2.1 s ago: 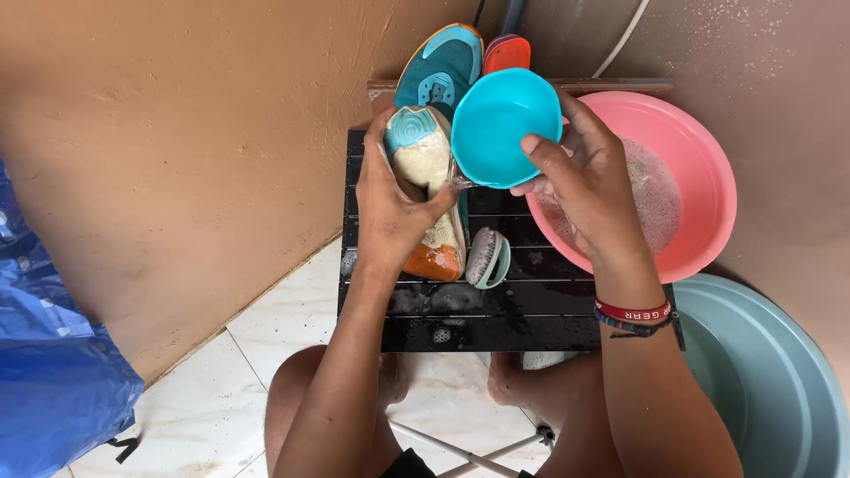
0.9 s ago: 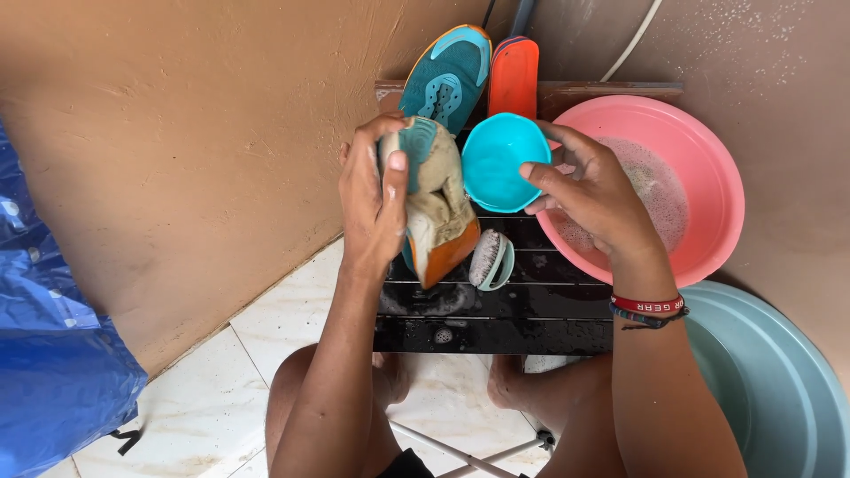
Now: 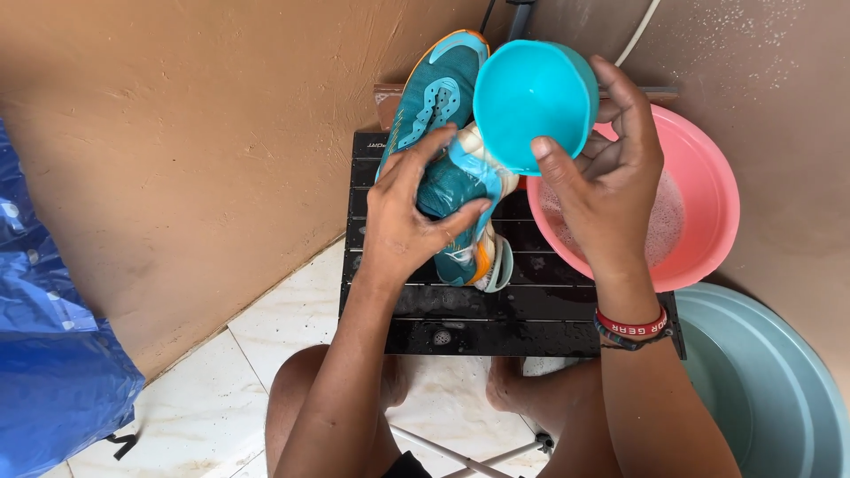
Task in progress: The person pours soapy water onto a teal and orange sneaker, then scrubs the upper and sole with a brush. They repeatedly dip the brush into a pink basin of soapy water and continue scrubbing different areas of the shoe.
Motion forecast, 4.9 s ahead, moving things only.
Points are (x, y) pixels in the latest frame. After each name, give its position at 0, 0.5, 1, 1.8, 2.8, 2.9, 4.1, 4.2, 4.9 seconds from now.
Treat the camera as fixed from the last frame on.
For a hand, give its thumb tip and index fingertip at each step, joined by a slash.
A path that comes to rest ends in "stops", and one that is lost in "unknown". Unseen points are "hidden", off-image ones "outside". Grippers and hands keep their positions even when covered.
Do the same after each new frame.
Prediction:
teal and orange sneaker: (465, 202) (468, 211) (447, 195) (441, 207) (428, 240) (420, 243) (379, 216) (378, 214) (390, 233)
small turquoise plastic bowl: (534, 106) (512, 121) (574, 102) (586, 118) (609, 122) (601, 127) (545, 137) (586, 118) (597, 150)
left hand: (486, 203)/(450, 131) (498, 203)/(462, 140) (461, 182)/(428, 121) (448, 192)/(433, 128) (435, 189)/(379, 161) (429, 189)/(365, 166) (368, 207)/(315, 138) (359, 208)/(294, 134) (369, 239)/(355, 170)
right hand: (540, 136)/(598, 65) (505, 158)/(572, 91) (611, 119)/(621, 91) (630, 118)/(619, 84) (663, 111)/(641, 84) (653, 117)/(634, 89) (576, 155)/(623, 89) (626, 137)/(662, 84) (648, 139)/(618, 130)

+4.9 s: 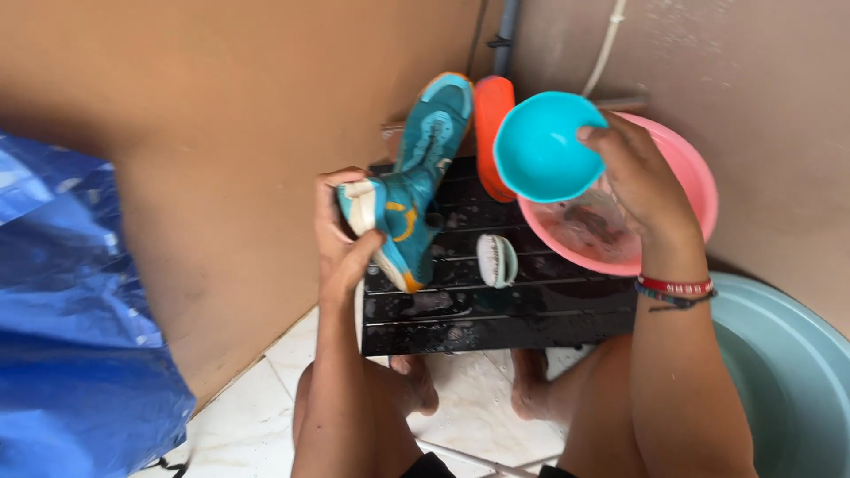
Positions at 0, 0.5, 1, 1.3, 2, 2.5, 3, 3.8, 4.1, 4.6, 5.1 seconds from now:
teal and orange sneaker: (392, 226) (393, 221) (415, 263) (443, 321) (451, 302) (457, 307) (451, 302) stops
small turquoise plastic bowl: (550, 146) (569, 296) (598, 288) (663, 304) (640, 296) stops
mint green scrub brush: (495, 260) (495, 260) (495, 260) (495, 260) (495, 260) (495, 260) (495, 258) (583, 191) (568, 208) stops
left hand: (376, 232)/(361, 180) (386, 225)/(349, 180) (426, 293)/(364, 261) (464, 388)/(401, 339) (491, 372)/(417, 339) (477, 279)/(452, 242) (486, 262)/(417, 227) (482, 291)/(441, 227) (478, 288)/(431, 236) (475, 304)/(423, 261) (479, 310)/(428, 261)
right hand: (587, 132)/(566, 130) (593, 289)/(589, 298) (618, 289)/(618, 265) (688, 307)/(686, 298) (648, 288)/(657, 311) (575, 277)/(576, 264) (484, 263)/(498, 256) (578, 174)/(574, 171) (550, 184)/(562, 188) (554, 221)/(560, 211) (548, 224)/(557, 214)

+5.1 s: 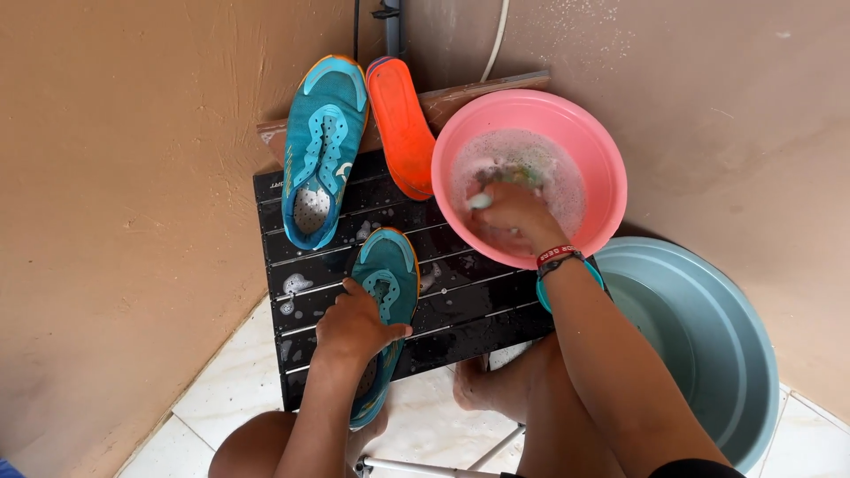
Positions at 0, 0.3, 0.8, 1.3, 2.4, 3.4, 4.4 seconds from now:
mint green scrub brush: (482, 202) (485, 203) (484, 196) (431, 217) (373, 294) (362, 257) (362, 295)
left hand: (411, 329)/(345, 282) (409, 328)/(344, 281) (409, 326)/(344, 280) (411, 332)/(347, 274) (424, 332)/(408, 303) (431, 340)/(411, 307) (440, 345)/(424, 312)
right hand: (469, 222)/(477, 208) (468, 215)/(480, 209) (474, 210)/(482, 201) (425, 216)/(426, 206) (367, 312)/(371, 297) (382, 272)/(367, 262) (368, 317)/(354, 302)

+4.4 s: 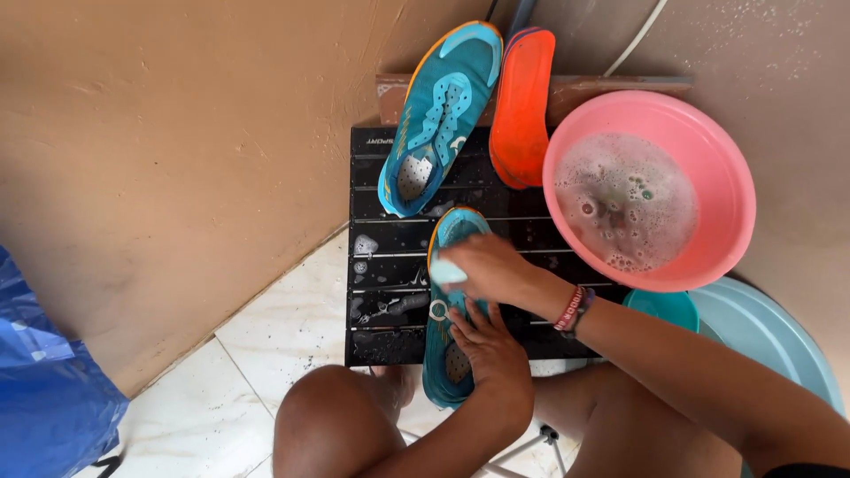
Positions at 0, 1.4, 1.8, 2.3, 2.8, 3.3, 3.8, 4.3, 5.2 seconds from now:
mint green scrub brush: (449, 271) (450, 209) (471, 219) (479, 244) (470, 195) (463, 200) (477, 227) (445, 204) (434, 234)
left hand: (499, 338)/(490, 301) (497, 336)/(491, 300) (516, 341)/(488, 296) (509, 305)/(450, 252) (500, 314)/(473, 249) (502, 316)/(482, 250) (502, 318)/(482, 250) (500, 317)/(483, 250) (500, 320)/(489, 259)
right hand: (451, 295)/(439, 276) (469, 227)/(462, 222) (463, 243)/(466, 228) (460, 255)/(476, 254) (447, 200)/(459, 212) (445, 206)/(478, 216) (449, 222)/(472, 231) (432, 212)/(449, 199) (426, 249)/(439, 230)

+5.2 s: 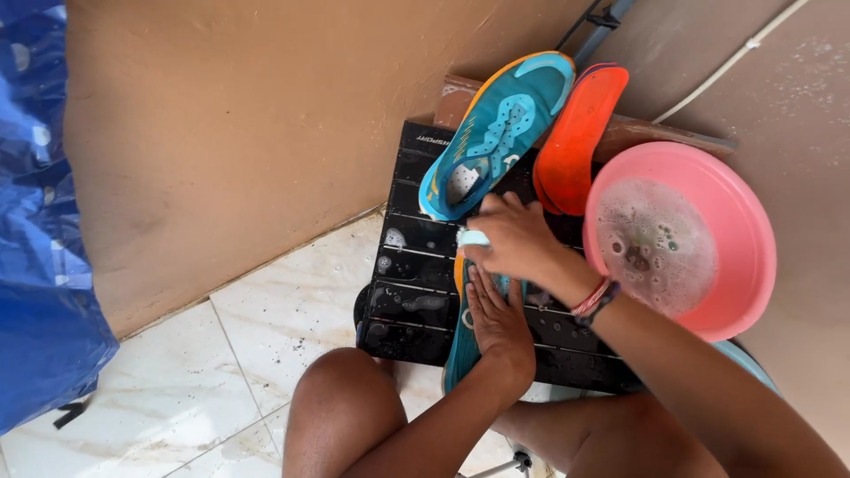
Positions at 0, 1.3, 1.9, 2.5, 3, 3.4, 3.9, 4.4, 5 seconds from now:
teal and orange sneaker: (481, 319) (458, 299) (459, 297) (467, 298) (464, 299) (472, 300) stops
mint green scrub brush: (473, 239) (560, 321) (545, 349) (531, 363) (553, 329) (611, 316) (591, 334) (578, 333) (588, 325)
left hand: (511, 337)/(512, 275) (510, 311)/(515, 284) (509, 307)/(516, 287) (509, 306)/(518, 285) (510, 302)/(517, 278) (516, 351)/(523, 280) (515, 361)/(525, 286) (517, 367)/(525, 301) (518, 358)/(528, 296)
right hand: (463, 252)/(477, 236) (554, 339)/(565, 327) (538, 368)/(542, 350) (527, 388)/(528, 378) (541, 348)/(555, 343) (592, 323)/(609, 325) (584, 333)/(587, 334) (573, 327)/(580, 342) (575, 326)/(579, 337)

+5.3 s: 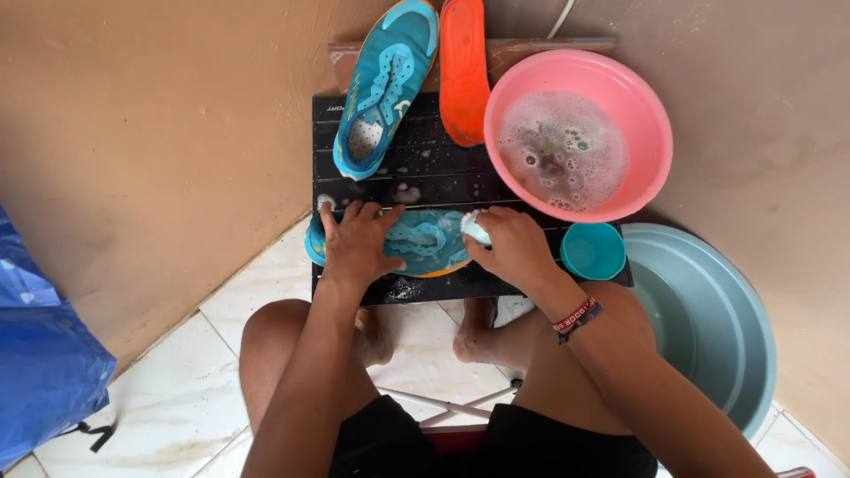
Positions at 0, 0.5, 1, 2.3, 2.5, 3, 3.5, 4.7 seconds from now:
teal and orange sneaker: (396, 242) (407, 253) (413, 254) (412, 259) (410, 260) (421, 249) stops
mint green scrub brush: (477, 228) (459, 218) (435, 256) (432, 239) (428, 237) (430, 252) (445, 207) (429, 245)
left hand: (398, 264)/(400, 212) (385, 253)/(395, 236) (420, 269)/(394, 223) (419, 229)/(431, 196) (415, 225)/(431, 194) (413, 217)/(421, 179) (411, 213)/(426, 176) (423, 223)/(423, 195)
right hand: (465, 238)/(478, 234) (453, 231)/(464, 225) (432, 269)/(436, 260) (425, 255)/(440, 246) (425, 254)/(435, 239) (428, 266)/(429, 245) (442, 219)/(453, 197) (420, 250)/(427, 240)

